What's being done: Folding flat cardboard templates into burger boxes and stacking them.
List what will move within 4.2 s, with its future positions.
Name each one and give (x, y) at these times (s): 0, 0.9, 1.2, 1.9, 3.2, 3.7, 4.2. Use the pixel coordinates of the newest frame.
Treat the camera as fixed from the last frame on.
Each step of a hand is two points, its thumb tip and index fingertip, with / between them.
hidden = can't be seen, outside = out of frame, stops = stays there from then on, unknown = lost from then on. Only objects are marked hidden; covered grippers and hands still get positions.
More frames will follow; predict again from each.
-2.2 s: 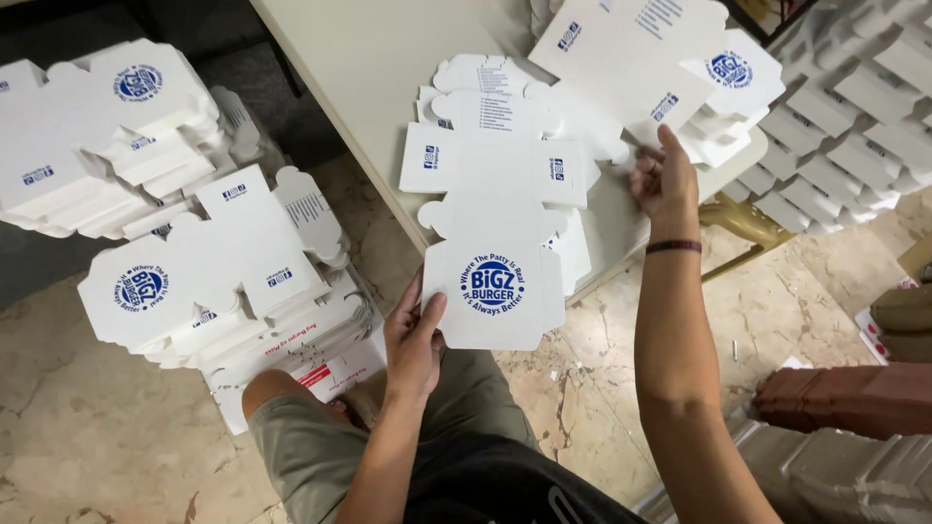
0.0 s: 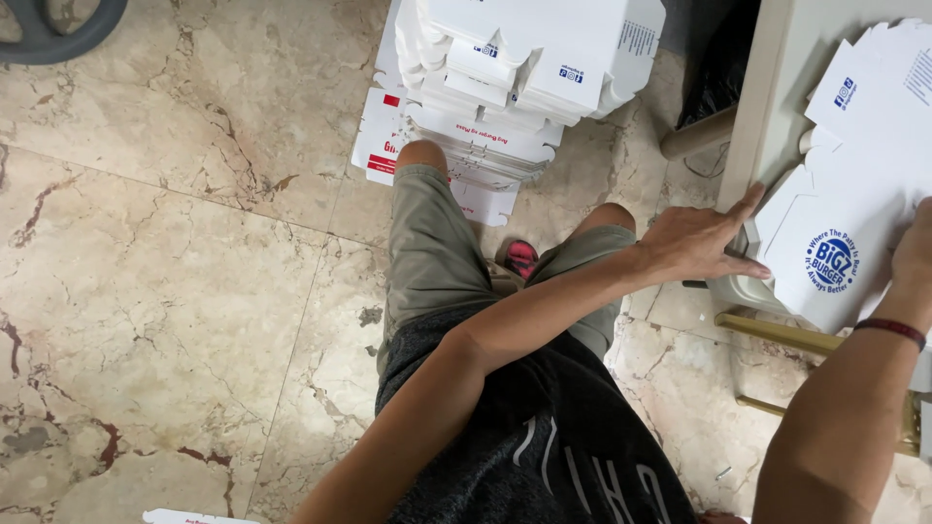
stack of white burger box templates: (859, 196) (849, 192) (862, 186) (838, 189) (906, 244) (923, 154) outside
left hand: (764, 288)/(761, 181) (760, 286)/(757, 182) (763, 276)/(768, 186) outside (878, 103)/(897, 58) (878, 74)/outside (901, 132)/outside
right hand: (928, 197)/(907, 224) (907, 238)/(888, 261) (871, 234)/(931, 243) (770, 355)/(709, 323) (918, 388)/outside outside outside

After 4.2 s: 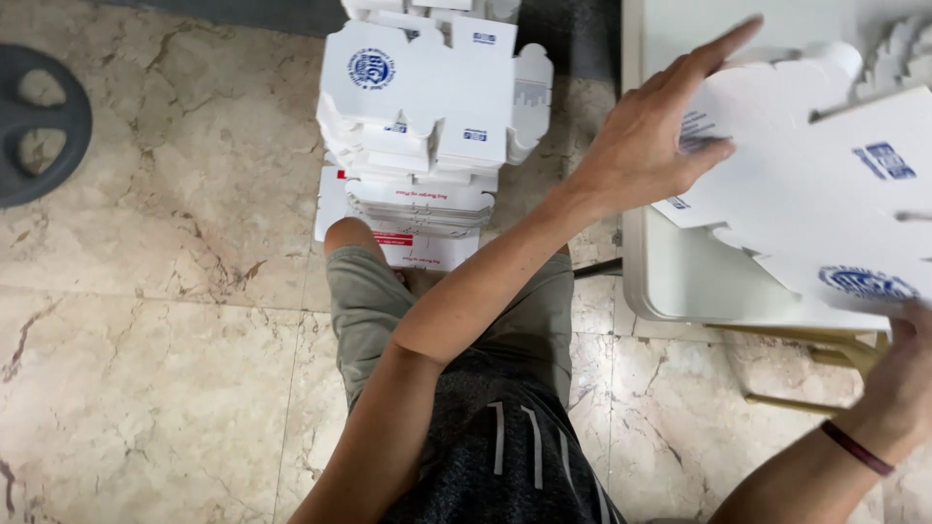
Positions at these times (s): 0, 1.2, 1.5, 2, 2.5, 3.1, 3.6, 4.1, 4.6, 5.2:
stack of white burger box templates: (808, 182) (615, 258) (480, 289) (409, 326) (422, 352) (434, 334) (435, 333) (443, 322) stops
left hand: (740, 153)/(749, 19) (562, 184)/(561, 152) (348, 190)/(381, 168) (311, 318)/(320, 308) (420, 268)/(425, 267) (372, 258)/(384, 297) (364, 257)/(378, 304) (377, 254)/(383, 297) stops
right hand: (918, 299)/(919, 290) (783, 267)/(783, 231) (643, 259)/(620, 269) (454, 283)/(489, 284) (408, 316)/(448, 308) (510, 364)/(499, 339) (502, 361)/(488, 332) (522, 330)/(500, 310) (504, 354)/(494, 322) (512, 327)/(500, 296)

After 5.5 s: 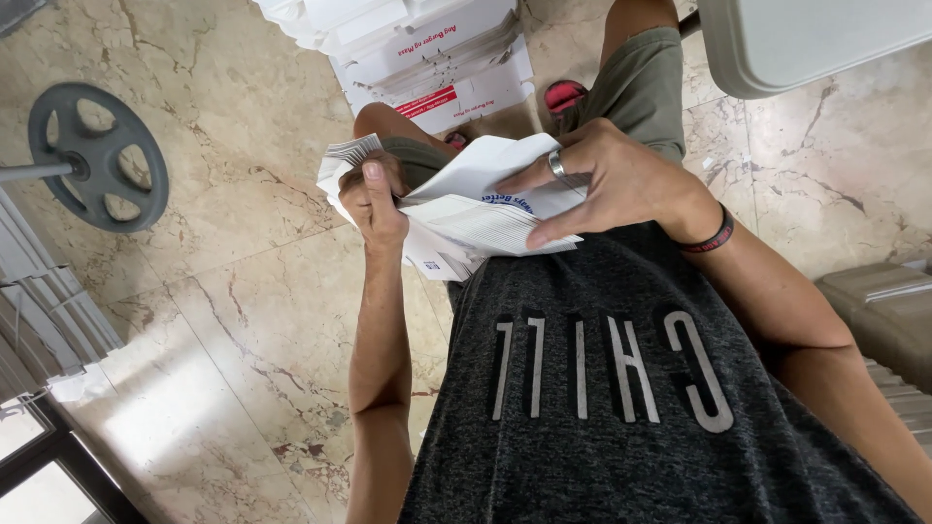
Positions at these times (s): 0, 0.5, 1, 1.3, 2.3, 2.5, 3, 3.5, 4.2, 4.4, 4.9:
stack of white burger box templates: (459, 208) (461, 207) (455, 208) (458, 205) (457, 205) (458, 205) (454, 202) (452, 196) (446, 200) (436, 198) (450, 212)
left hand: (368, 167)/(404, 203) (369, 165)/(404, 205) (370, 166)/(406, 204) (375, 168)/(406, 201) (379, 166)/(407, 199) (378, 164)/(408, 198) (380, 163)/(408, 197) (369, 150)/(402, 191) (348, 122)/(380, 185) (345, 120)/(359, 189) (331, 142)/(370, 203)
right hand: (521, 234)/(500, 192) (526, 222)/(501, 185) (524, 219)/(495, 185) (537, 228)/(501, 179) (528, 226)/(501, 181) (527, 229)/(500, 182) (523, 181)/(480, 170) (510, 211)/(482, 157) (489, 158)/(449, 142) (489, 207)/(451, 150) (494, 244)/(455, 172)

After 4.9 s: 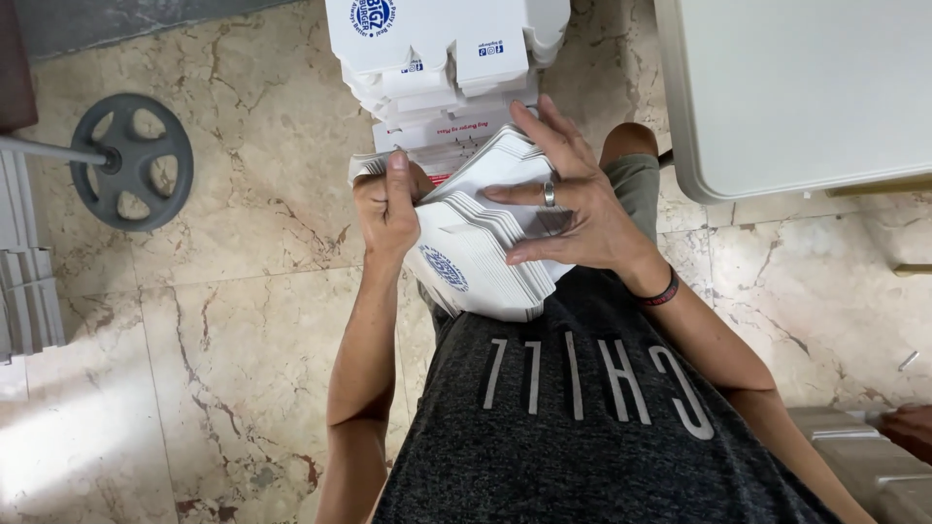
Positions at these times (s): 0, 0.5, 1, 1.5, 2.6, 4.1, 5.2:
left hand: (397, 158)/(407, 215) (403, 163)/(408, 223) (411, 156)/(417, 213) (405, 168)/(406, 224) (417, 159)/(414, 214) (427, 163)/(416, 217) (425, 169)/(410, 220)
right hand: (504, 258)/(489, 193) (512, 225)/(500, 183) (500, 266)/(484, 203) (505, 270)/(483, 209) (502, 262)/(485, 201) (495, 274)/(477, 223) (496, 255)/(478, 222)

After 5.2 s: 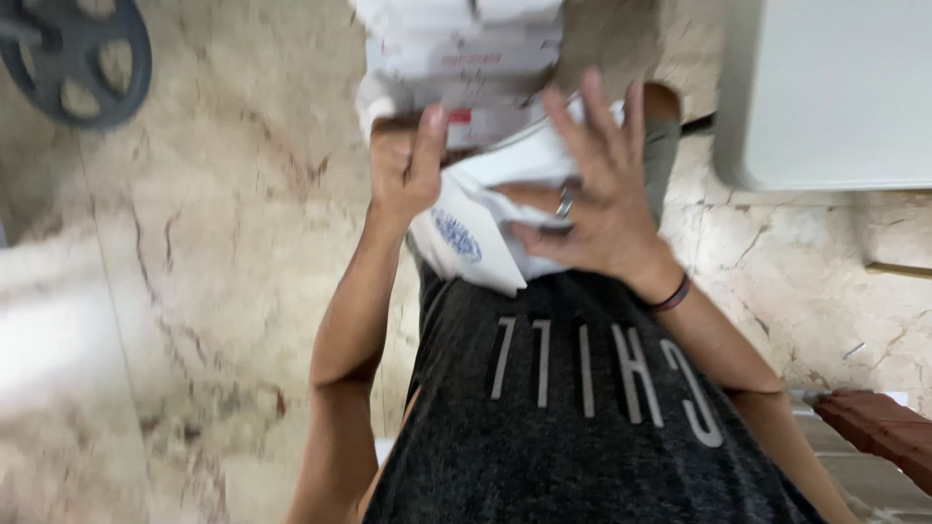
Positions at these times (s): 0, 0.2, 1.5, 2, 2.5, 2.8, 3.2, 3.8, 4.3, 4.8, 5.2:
stack of white burger box templates: (478, 196) (481, 165) (886, 30) stops
left hand: (437, 113)/(412, 171) (500, 46)/(466, 122) (880, 106)/outside (887, 107)/outside unknown
right hand: (506, 224)/(492, 185) (546, 192)/(559, 142) outside outside outside outside outside outside outside outside outside

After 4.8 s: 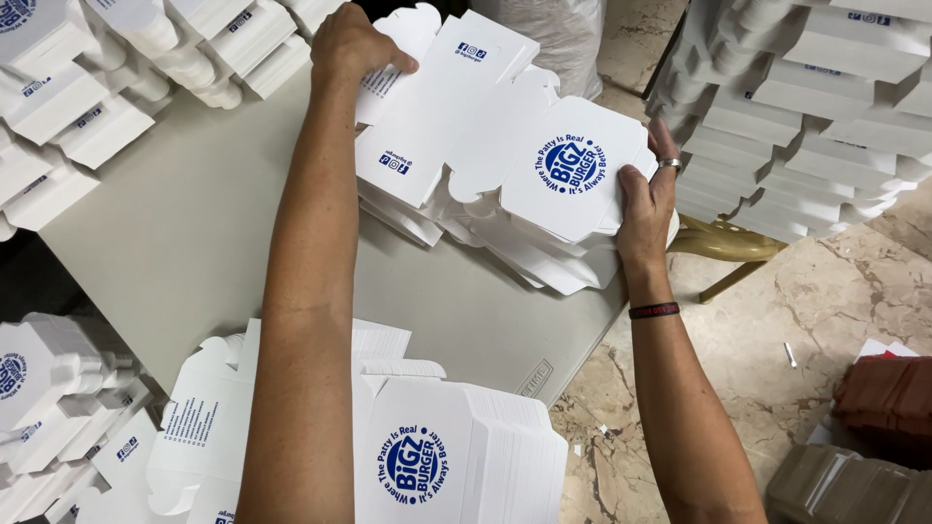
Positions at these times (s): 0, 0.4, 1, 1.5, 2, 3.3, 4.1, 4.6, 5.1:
stack of white burger box templates: (492, 128) (481, 115) (418, 167) (285, 441) (295, 440) outside outside outside outside
left hand: (416, 70)/(370, 34) (392, 47)/(352, 22) (295, 89)/(246, 1) (211, 391)/(171, 343) (226, 398)/(140, 330) outside outside outside outside
right hand: (631, 174)/(656, 124) (633, 176)/(656, 127) (660, 170)/(690, 124) (558, 292)/(563, 238) (555, 303)/(587, 224) outside outside outside outside

